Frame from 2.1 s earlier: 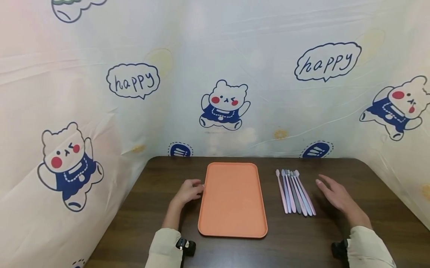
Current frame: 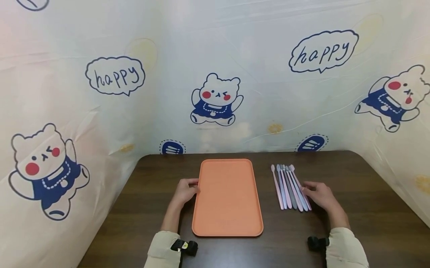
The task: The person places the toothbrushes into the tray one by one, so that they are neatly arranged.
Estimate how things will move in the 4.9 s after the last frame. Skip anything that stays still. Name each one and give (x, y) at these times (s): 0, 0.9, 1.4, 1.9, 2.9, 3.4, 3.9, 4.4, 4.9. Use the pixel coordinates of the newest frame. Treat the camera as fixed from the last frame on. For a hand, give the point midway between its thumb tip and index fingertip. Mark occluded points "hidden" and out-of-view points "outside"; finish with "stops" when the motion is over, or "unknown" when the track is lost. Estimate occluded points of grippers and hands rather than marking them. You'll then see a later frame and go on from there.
pink toothbrush: (301, 188) (301, 188) (301, 187) (301, 189) (304, 194) (303, 193) (300, 187) (297, 186) (290, 184)
right hand: (298, 186) (298, 188) (299, 191) (299, 195) (299, 197) (298, 195) (295, 190) (291, 187) (285, 186)

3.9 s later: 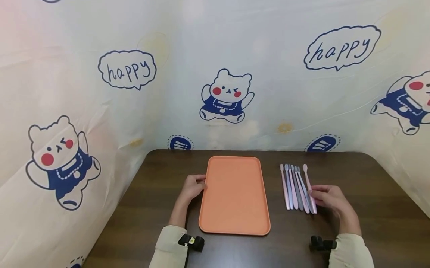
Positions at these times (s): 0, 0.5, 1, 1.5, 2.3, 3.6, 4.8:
pink toothbrush: (310, 188) (306, 187) (299, 185) (295, 185) (284, 183) (267, 184) (249, 185)
right hand: (304, 191) (300, 188) (294, 186) (290, 187) (280, 186) (262, 187) (243, 188)

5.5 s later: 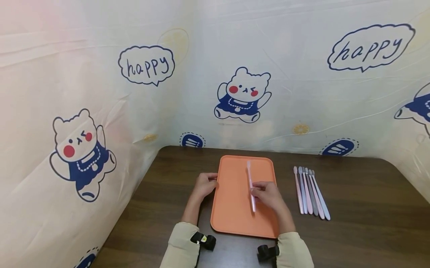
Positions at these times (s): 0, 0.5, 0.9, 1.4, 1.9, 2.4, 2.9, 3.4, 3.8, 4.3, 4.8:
pink toothbrush: (251, 186) (243, 188) (240, 188) stops
right hand: (245, 190) (237, 190) (233, 190) (230, 190) (231, 189) (234, 187) (242, 186) (255, 183) (265, 182) (279, 182) (293, 184)

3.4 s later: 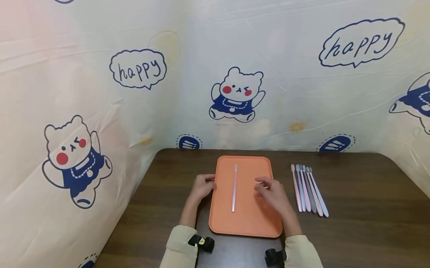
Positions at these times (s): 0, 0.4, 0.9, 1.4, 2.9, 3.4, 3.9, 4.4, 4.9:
right hand: (251, 183) (262, 182) (276, 181) (289, 182) (319, 191) (318, 194) stops

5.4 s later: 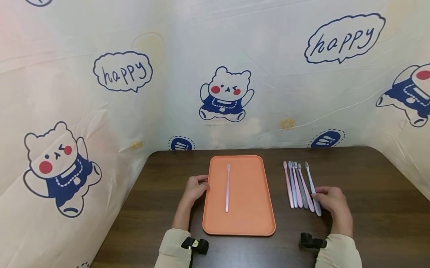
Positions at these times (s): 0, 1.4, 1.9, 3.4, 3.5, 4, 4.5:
light blue toothbrush: (312, 189) (308, 186) (303, 183) (276, 179) (276, 178) (273, 177) (270, 175)
right hand: (310, 194) (302, 189) (298, 188) (271, 184) (271, 183) (267, 181) (265, 180)

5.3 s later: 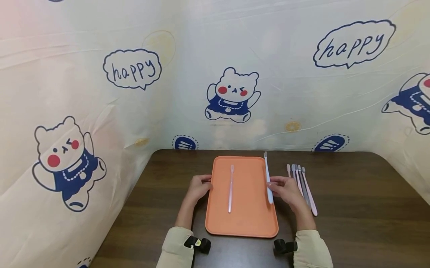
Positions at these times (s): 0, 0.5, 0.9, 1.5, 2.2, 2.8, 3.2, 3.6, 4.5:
light blue toothbrush: (268, 178) (265, 178) (261, 179) (254, 182) (248, 184) (241, 188) (240, 190) (238, 190) (235, 190)
right hand: (263, 182) (259, 182) (256, 184) (248, 186) (242, 189) (236, 192) (234, 194) (233, 195) (229, 194)

